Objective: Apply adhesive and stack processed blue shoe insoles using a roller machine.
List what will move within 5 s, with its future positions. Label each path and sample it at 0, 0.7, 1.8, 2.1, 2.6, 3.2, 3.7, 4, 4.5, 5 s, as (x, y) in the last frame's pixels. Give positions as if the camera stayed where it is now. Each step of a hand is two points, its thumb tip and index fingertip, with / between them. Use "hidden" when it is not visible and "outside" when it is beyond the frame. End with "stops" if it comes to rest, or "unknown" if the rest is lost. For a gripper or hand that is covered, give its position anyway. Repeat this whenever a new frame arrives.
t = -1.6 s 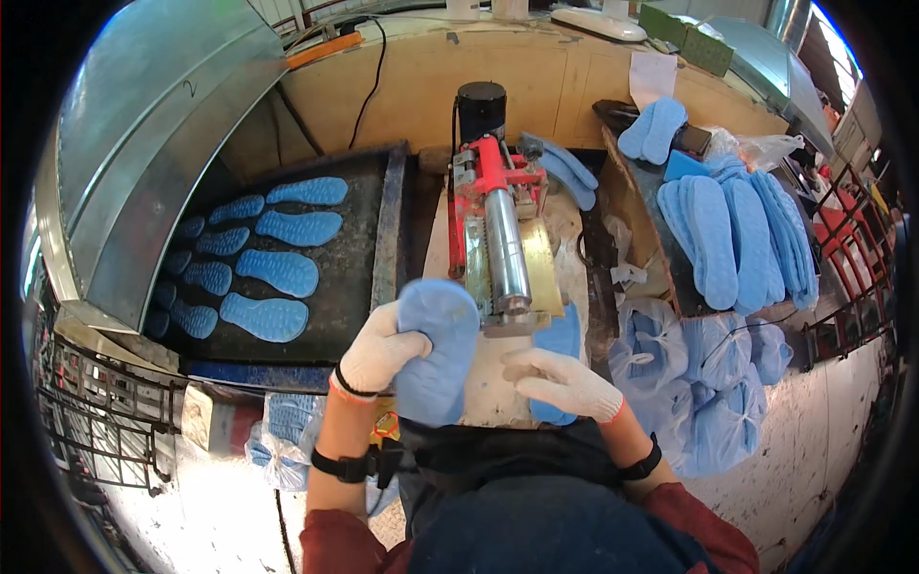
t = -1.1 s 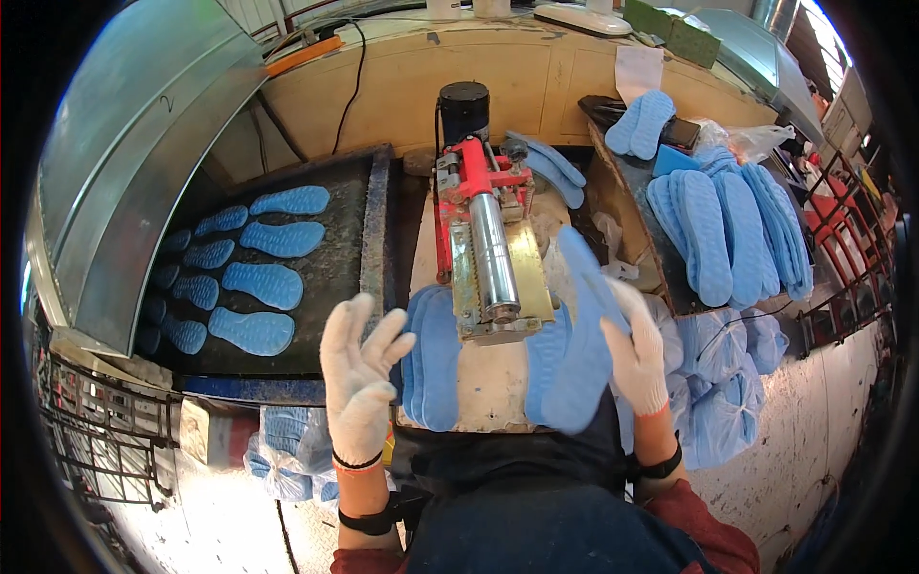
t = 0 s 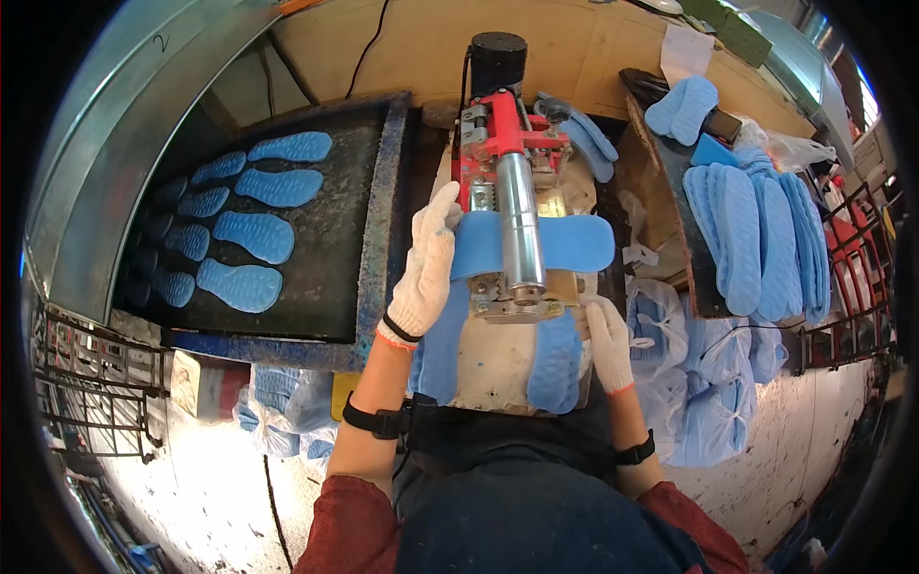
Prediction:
blue shoe insole: (528, 244) (429, 337) (338, 286) (304, 282) stops
blue shoe insole: (442, 344) hidden (581, 221) (555, 224) (586, 239) (452, 280) (361, 311) (344, 221) (321, 227) (321, 227)
blue shoe insole: (556, 359) (556, 359) (556, 359) (556, 359) (556, 359) (566, 334) (546, 377) (545, 374) (545, 375) (566, 339)
left hand: (443, 233)/(451, 193) (403, 307)/(454, 304) (294, 301)/(273, 284) (340, 308)/(323, 268) (466, 197)/(468, 160) (405, 245)/(444, 231) (330, 289)/(366, 258) (314, 208)/(332, 190) (450, 296)/(415, 222) (409, 304)/(371, 235)
right hand: (593, 306)/(581, 300) (473, 305)/(481, 280) (613, 252)/(610, 225) (584, 255)/(582, 222) (576, 309)/(579, 288) (532, 315)/(532, 299) (555, 317)/(564, 299) (555, 317)/(560, 298) (550, 322)/(566, 300) (571, 310)/(581, 291)

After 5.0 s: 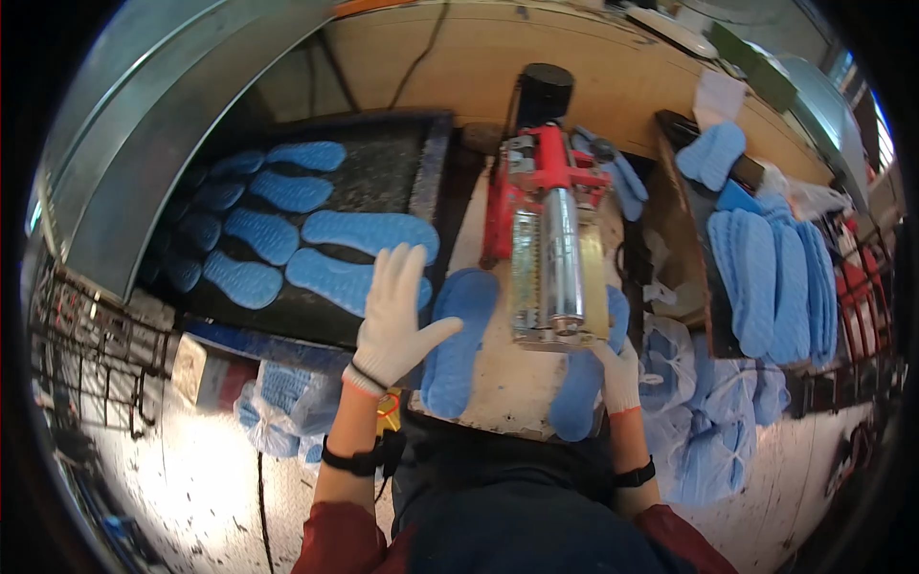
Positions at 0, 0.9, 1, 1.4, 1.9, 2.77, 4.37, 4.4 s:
blue shoe insole: (589, 369) (569, 268) (572, 270) (541, 263) (469, 336) (382, 175) (371, 175) (371, 175)
blue shoe insole: (458, 342) (458, 342) (458, 342) (458, 342) (510, 346) (609, 350) (558, 271) (554, 271)
left hand: (444, 320)/(417, 249) (503, 258)/(493, 201) (515, 249)/(507, 196) (471, 257)/(486, 234) (431, 312)/(474, 323) (351, 159)/(377, 152) (483, 258)/(485, 224) (484, 260)/(490, 230)
right hand: (594, 342)/(604, 324) (656, 331)/(640, 337) (637, 339)/(625, 348) (559, 342)/(555, 338) (477, 319)/(480, 304) (619, 346)/(614, 323) (563, 348)/(566, 342) (567, 349)/(569, 341)

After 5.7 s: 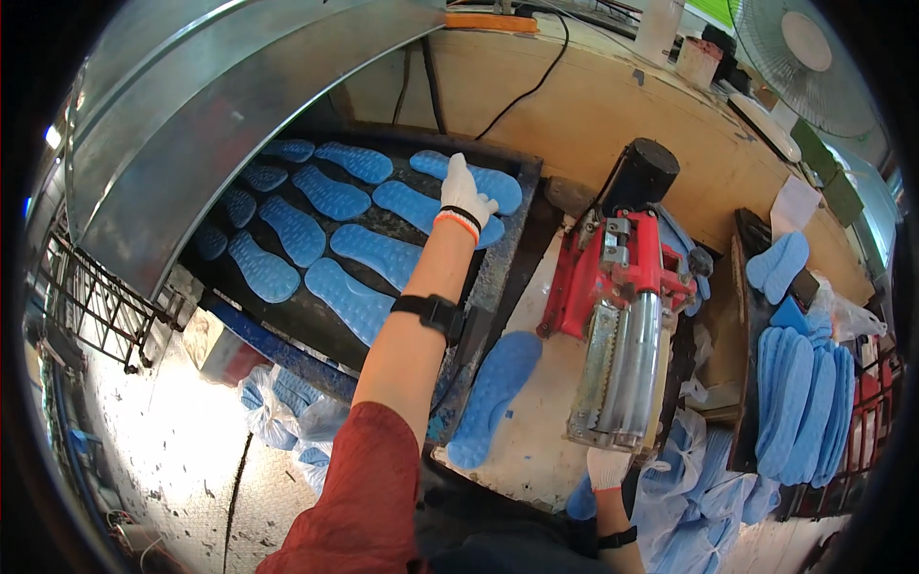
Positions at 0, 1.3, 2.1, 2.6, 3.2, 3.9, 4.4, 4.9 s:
blue shoe insole: (468, 179) (436, 180) stops
blue shoe insole: (582, 498) (602, 465) (702, 388) (704, 396) (595, 353) (509, 500) (514, 506) (462, 327)
blue shoe insole: (494, 397) (537, 425) (536, 436) (536, 436) (536, 436) (585, 466) stops
left hand: (459, 158)/(465, 183) (521, 384)/(519, 358) (557, 382)/(564, 311) (566, 308)/(573, 257) (568, 370)/(581, 330) (475, 389)/(497, 382) (490, 500)/(515, 497) (426, 334)/(445, 320)
right hand: (596, 429)/(605, 414) (608, 432)/(643, 416) (673, 403)/(687, 380) (577, 418)/(578, 408) (529, 420)/(536, 408) (602, 432)/(600, 422) stops

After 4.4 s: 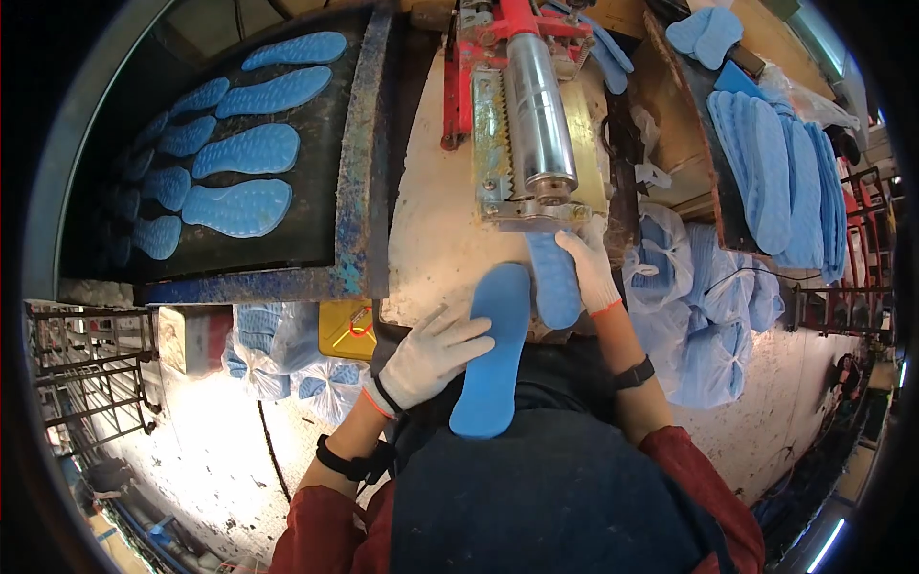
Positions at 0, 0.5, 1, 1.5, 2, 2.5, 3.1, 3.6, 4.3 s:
blue shoe insole: (492, 350) (320, 160) (333, 139) (294, 153) stops
blue shoe insole: (553, 276) (554, 275) (552, 277) (581, 273) (604, 130) (568, 132) (492, 152) (453, 272) (385, 54)
left hand: (459, 351)/(483, 337) (282, 182)/(303, 162) (317, 116)/(323, 116) (281, 106)/(301, 125) (330, 231)/(378, 185) (506, 95)/(486, 38) (430, 147)/(462, 127) (395, 230)/(441, 211) (342, 22)/(342, 34)
right hand: (561, 232)/(555, 224) (564, 236)/(561, 228) (561, 237)/(558, 227) (593, 232)/(582, 208) (655, 168)/(646, 137) (682, 198)/(672, 180) (561, 232)/(566, 227) (569, 235)/(575, 215) (588, 248)/(579, 226)

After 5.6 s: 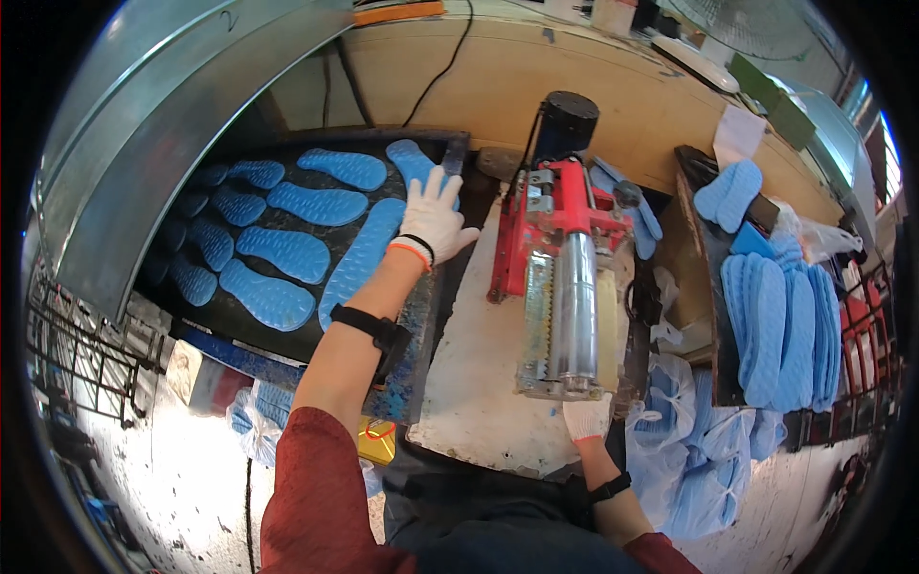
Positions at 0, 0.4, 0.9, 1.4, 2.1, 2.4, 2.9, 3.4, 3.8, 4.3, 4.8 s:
stack of blue insoles: hidden hidden (241, 427) (241, 427) (241, 427) (241, 427) (276, 423) (301, 420) (312, 417) (312, 420) (306, 414)
translucent plastic bag of insoles: hidden hidden (265, 407) (261, 407) (289, 396) (288, 396) (287, 397) (300, 393) (302, 392) (300, 394) (287, 403)
left hand: (474, 235)/(456, 225) (232, 337)/(236, 315) (292, 425)/(289, 413) (298, 448)/(293, 451) (323, 461)/(323, 448) (289, 435)/(306, 435) (278, 423)/(292, 425) (283, 424)/(304, 422) (294, 435)/(295, 435) (291, 431)/(303, 431) (291, 417)/(292, 423)
right hand: (572, 388)/(576, 375) (585, 373)/(593, 355) (487, 429)/(479, 417) (338, 412)/(324, 408) (336, 353)/(327, 343) (340, 351)/(329, 340) (330, 353)/(322, 343) (336, 351)/(330, 340) stops

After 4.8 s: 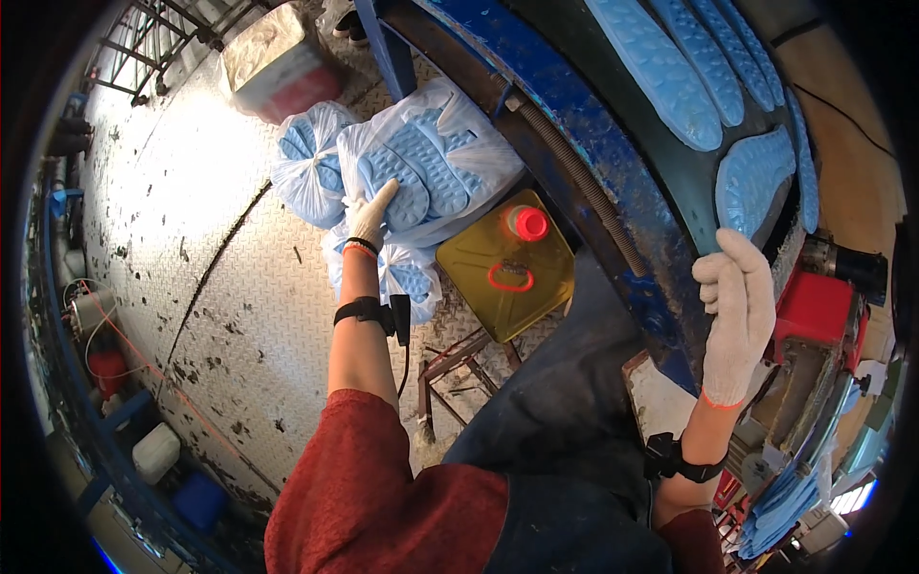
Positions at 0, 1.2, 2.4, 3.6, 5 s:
stack of blue insoles: (395, 188) (437, 377) (693, 435) (713, 396) (709, 412)
left hand: (379, 183)/(364, 185) (418, 439)/(428, 367) (684, 435)/(722, 371) (693, 374)/(711, 305) (347, 179)/(362, 188)
right hand: (727, 265)/(723, 235) (714, 288)/(708, 254) (713, 418)/(702, 390) (695, 396)/(728, 380) (734, 423)/(720, 402)

